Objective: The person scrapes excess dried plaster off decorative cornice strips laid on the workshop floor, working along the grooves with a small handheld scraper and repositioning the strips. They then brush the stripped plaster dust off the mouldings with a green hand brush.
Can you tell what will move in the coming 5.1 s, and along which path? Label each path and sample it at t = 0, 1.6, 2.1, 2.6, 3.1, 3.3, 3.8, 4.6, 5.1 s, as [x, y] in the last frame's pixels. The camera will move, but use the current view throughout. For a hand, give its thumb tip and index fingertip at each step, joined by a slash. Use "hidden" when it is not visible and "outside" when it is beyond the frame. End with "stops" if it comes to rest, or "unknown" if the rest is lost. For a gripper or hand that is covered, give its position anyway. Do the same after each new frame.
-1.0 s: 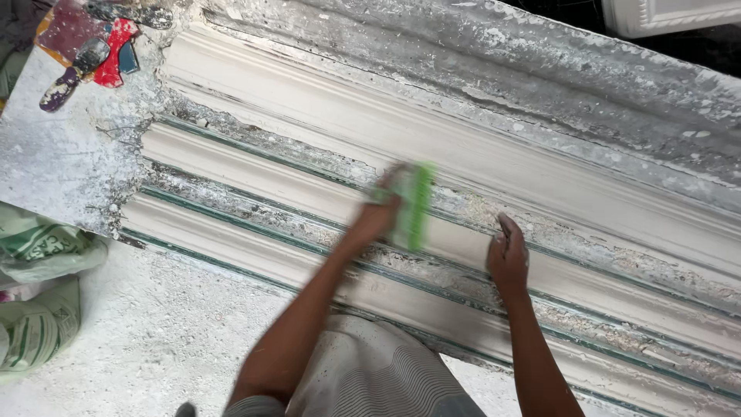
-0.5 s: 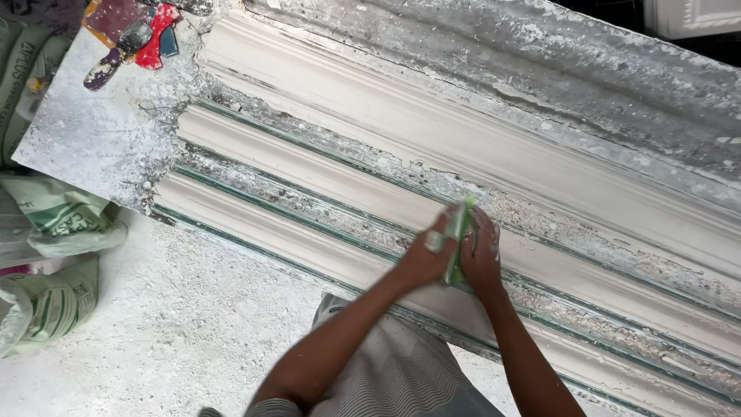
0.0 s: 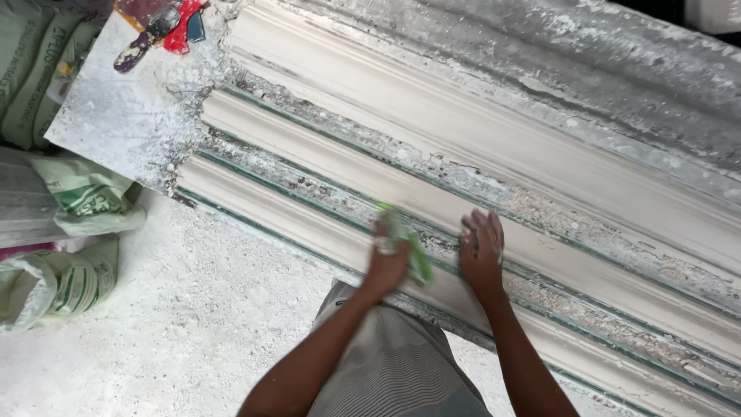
green hand brush: [404, 243] [292, 230] [486, 380] [458, 290] [363, 223] [489, 287] [387, 225] [604, 301] [454, 199]
left hand: [397, 243]/[375, 218] [283, 236]/[275, 204] [464, 365]/[468, 329] [445, 274]/[435, 242] [367, 224]/[335, 199] [487, 286]/[469, 256] [397, 230]/[370, 207] [610, 282]/[601, 248] [455, 187]/[425, 170]
right hand: [468, 234]/[464, 223] [493, 372]/[493, 365] [534, 347]/[494, 337] [566, 365]/[548, 364] [588, 338]/[583, 335] [578, 317]/[579, 304] [587, 322]/[605, 303] [591, 328]/[620, 317] [584, 326]/[601, 313]

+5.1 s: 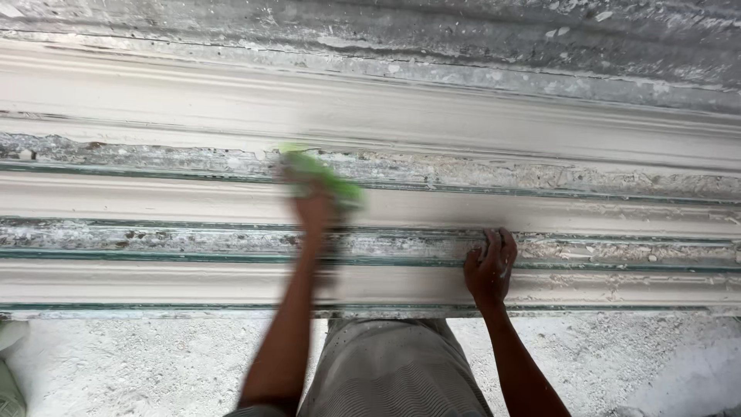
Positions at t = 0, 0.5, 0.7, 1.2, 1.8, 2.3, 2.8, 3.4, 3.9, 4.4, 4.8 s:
green hand brush: [320, 180] [302, 166] [369, 178] [366, 182] [316, 210] [409, 244] [489, 272] [548, 329] [406, 300] [504, 271] [643, 295]
left hand: [312, 168]/[281, 161] [281, 167]/[249, 142] [372, 166]/[333, 157] [359, 190]/[329, 171] [323, 219]/[289, 201] [398, 254]/[395, 238] [472, 283]/[456, 249] [536, 340]/[536, 300] [412, 308]/[379, 295] [485, 292]/[466, 267] [624, 292]/[609, 258]
right hand: [478, 249]/[487, 232] [583, 243]/[578, 239] [586, 202]/[577, 199] [575, 197]/[574, 180] [573, 217]/[569, 209] [545, 219]/[540, 226] [553, 263]/[557, 244] [569, 302]/[534, 293] [578, 314]/[553, 304] [633, 309]/[614, 304] [632, 277]/[620, 282]

